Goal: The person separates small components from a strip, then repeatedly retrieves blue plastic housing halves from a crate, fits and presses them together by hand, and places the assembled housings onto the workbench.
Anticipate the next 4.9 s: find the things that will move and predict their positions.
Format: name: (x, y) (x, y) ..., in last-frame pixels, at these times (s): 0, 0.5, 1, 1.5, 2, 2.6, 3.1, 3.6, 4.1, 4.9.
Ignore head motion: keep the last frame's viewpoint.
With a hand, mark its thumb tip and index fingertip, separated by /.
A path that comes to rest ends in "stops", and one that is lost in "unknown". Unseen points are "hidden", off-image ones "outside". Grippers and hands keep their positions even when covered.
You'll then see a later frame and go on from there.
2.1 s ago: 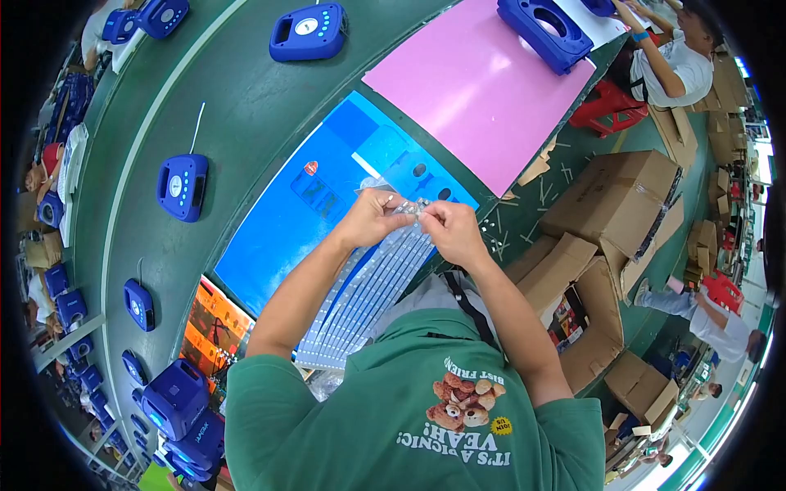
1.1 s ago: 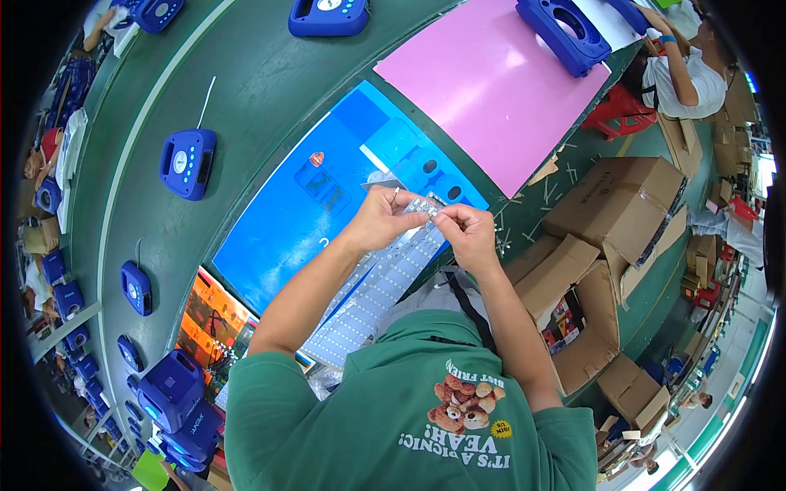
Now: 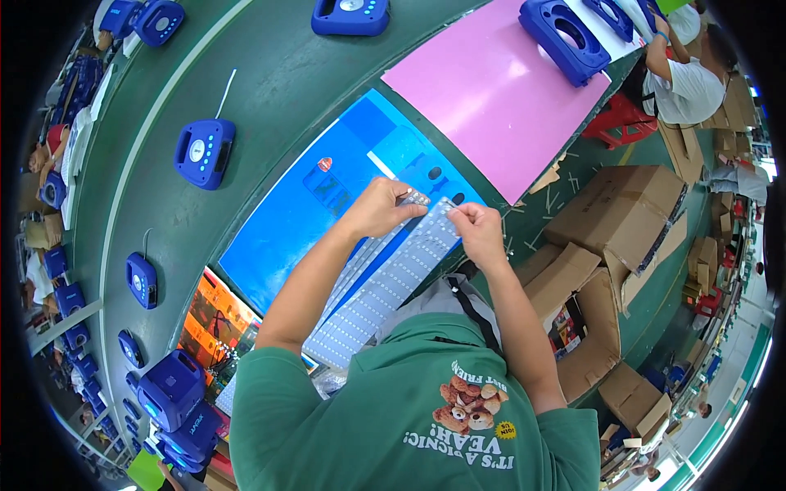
bunch of white LED strips with black wires: (378, 280) (382, 275) (385, 279) (382, 281) (383, 283) (380, 282) (377, 285) (387, 271) (396, 262) (358, 259)
left hand: (424, 208)/(418, 203) (419, 204)/(412, 199) (428, 221)/(419, 216) (437, 206)/(432, 210) (439, 206)/(440, 200) (434, 207)/(435, 201) (434, 210)/(432, 203) (415, 182)/(412, 165) (387, 217)/(379, 197) (364, 375)/(351, 372)
right hand: (451, 210)/(450, 216) (440, 194)/(444, 185) (474, 163)/(468, 160) (447, 207)/(445, 210) (444, 212)/(446, 206) (444, 205)/(438, 207) (441, 206)/(438, 208) (462, 196)/(470, 180) (496, 241)/(500, 225) (406, 296)/(401, 286)

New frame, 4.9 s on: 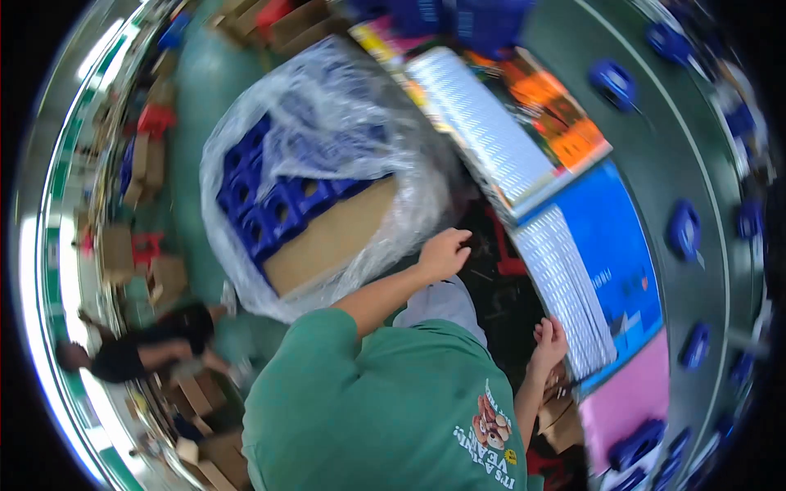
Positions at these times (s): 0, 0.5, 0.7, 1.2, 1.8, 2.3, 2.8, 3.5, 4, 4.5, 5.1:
blue plastic speaker housing: (281, 211) (281, 211) (281, 211) (281, 211) (296, 228) (281, 255) (368, 268) (665, 374) (647, 389) (618, 380) (635, 365)
left hand: (470, 252)/(472, 237) (353, 311)/(355, 314) (343, 308)/(341, 308) (296, 226)/(308, 235) (297, 255)/(308, 254) (294, 265)/(311, 265) (364, 263)/(417, 250) (629, 340)/(625, 352) (660, 364)/(637, 386) (659, 347)/(634, 386) (647, 355)/(633, 370)
right hand: (547, 319)/(549, 313) (451, 243)/(453, 239) (423, 239)/(425, 237) (310, 192)/(316, 185) (298, 248)/(306, 233) (290, 261)/(298, 265) (362, 258)/(417, 204) (624, 370)/(659, 380) (541, 406)/(571, 409) (581, 378)/(582, 354) (611, 369)/(608, 347)

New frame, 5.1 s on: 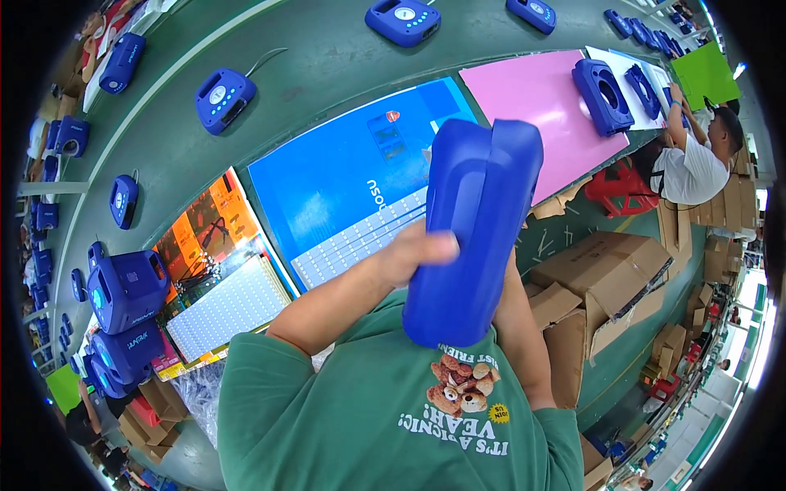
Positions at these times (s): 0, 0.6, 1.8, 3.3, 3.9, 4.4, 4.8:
blue plastic speaker housing: (472, 233) (421, 209) (403, 218) (428, 227) (435, 214) (419, 160) (421, 166)
left hand: (450, 247)/(485, 211) (415, 278)/(433, 244) (382, 289)/(401, 244) (319, 226)/(403, 201) (428, 210)/(428, 162) (423, 161)/(427, 144) (421, 163)/(424, 143)
right hand: (482, 217)/(457, 204) (476, 242)/(538, 156) (514, 181)/(504, 155) (546, 224)/(475, 198) (433, 192)/(506, 116) (494, 340)/(453, 297) (488, 267)/(483, 203)

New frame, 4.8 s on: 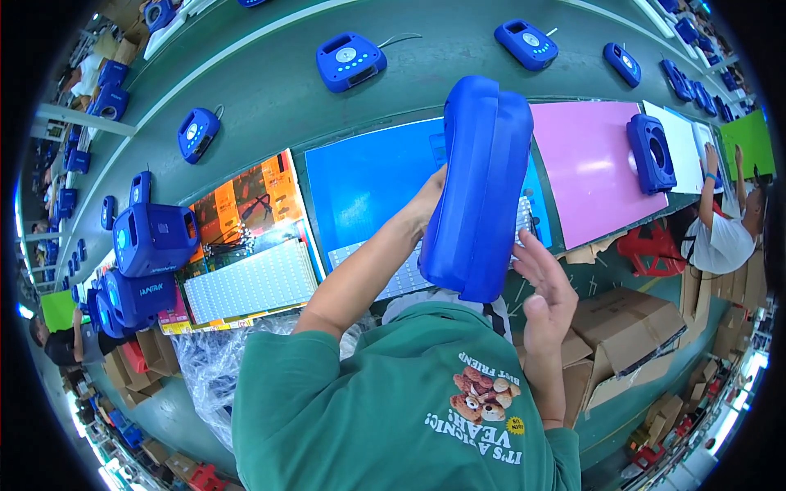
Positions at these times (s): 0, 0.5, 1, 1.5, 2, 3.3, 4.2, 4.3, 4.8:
blue plastic speaker housing: (476, 190) (511, 215) (552, 213) (587, 180) (617, 162) hidden hidden hidden (663, 157)
blue plastic speaker housing: hidden hidden (297, 392) (297, 392) (297, 392) (297, 392) (355, 428) (336, 423) (367, 428)
left hand: (479, 187)/(483, 169) (473, 197)/(461, 166) (524, 242)/(514, 206) (562, 192)/(548, 190) (522, 233)/(515, 234) (356, 408)/(354, 409) (364, 431)/(361, 426) (346, 431)/(341, 422) (353, 430)/(378, 394)
right hand: (528, 298)/(532, 237) (525, 272)/(553, 251) (575, 270)/(596, 252) (601, 181)/(600, 162) (585, 191)/(588, 162) (417, 304)/(398, 287) (355, 399)/(347, 378) (347, 407)/(327, 379) (394, 414)/(379, 354)

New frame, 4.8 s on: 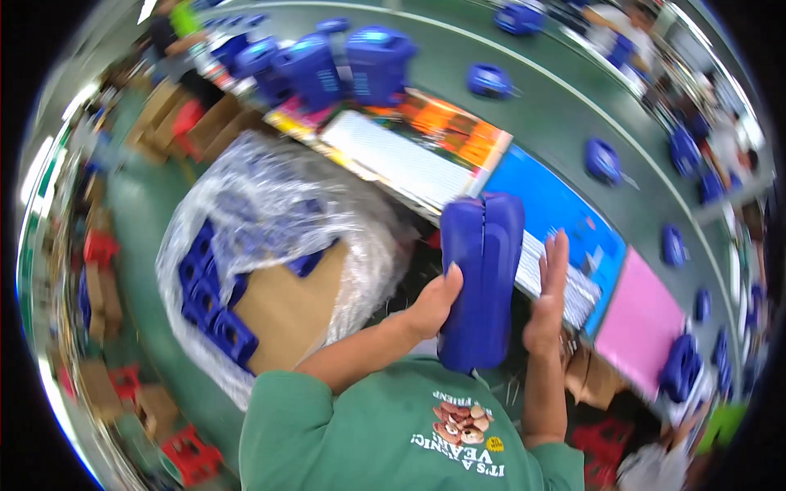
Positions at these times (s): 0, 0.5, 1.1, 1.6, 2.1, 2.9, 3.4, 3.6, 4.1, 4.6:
blue plastic speaker housing: (479, 280) (598, 290) (604, 238) (578, 264) (601, 247) (583, 268) (618, 247) (618, 247) (609, 237) (588, 219)
left hand: (459, 275)/(491, 274) (596, 261)/(605, 271) (604, 199)/(620, 235) (592, 205)/(604, 244) (570, 255)/(581, 250) (575, 258)/(587, 258) (579, 262)/(608, 227) (578, 259)/(605, 227) (590, 238)/(599, 224) (588, 249)/(595, 227)
right hand: (515, 281)/(539, 237) (588, 273)/(643, 256) (582, 334)/(571, 320) (583, 298)/(568, 285) (592, 255)/(642, 257) (587, 292)/(617, 287) (610, 240)/(652, 249) (616, 235)/(658, 243) (579, 280)/(593, 264) (537, 242)/(578, 218)

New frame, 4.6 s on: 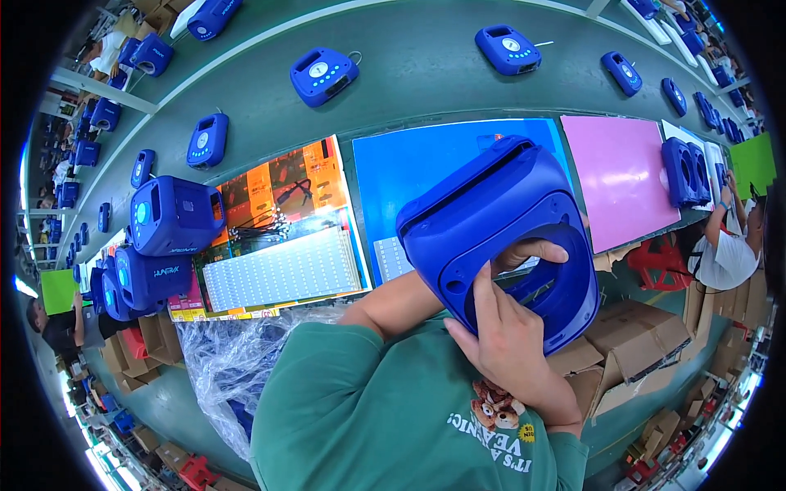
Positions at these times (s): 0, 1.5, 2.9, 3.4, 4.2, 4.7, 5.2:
blue plastic speaker housing: (501, 245) (496, 241) (635, 223) (629, 179) (651, 191) (632, 191) (638, 184)
left hand: (525, 240)/(515, 197) (512, 221)/(497, 178) (611, 250)/(586, 205) (560, 298)/(548, 274) (580, 288)/(562, 262) (626, 225)/(592, 198) (636, 223)/(611, 188)
right hand: (456, 319)/(486, 258) (519, 292)/(588, 200) (670, 243)/(641, 213) (655, 177)/(644, 178) (669, 197)/(648, 185) (656, 198)/(650, 178) (639, 184)/(634, 172)

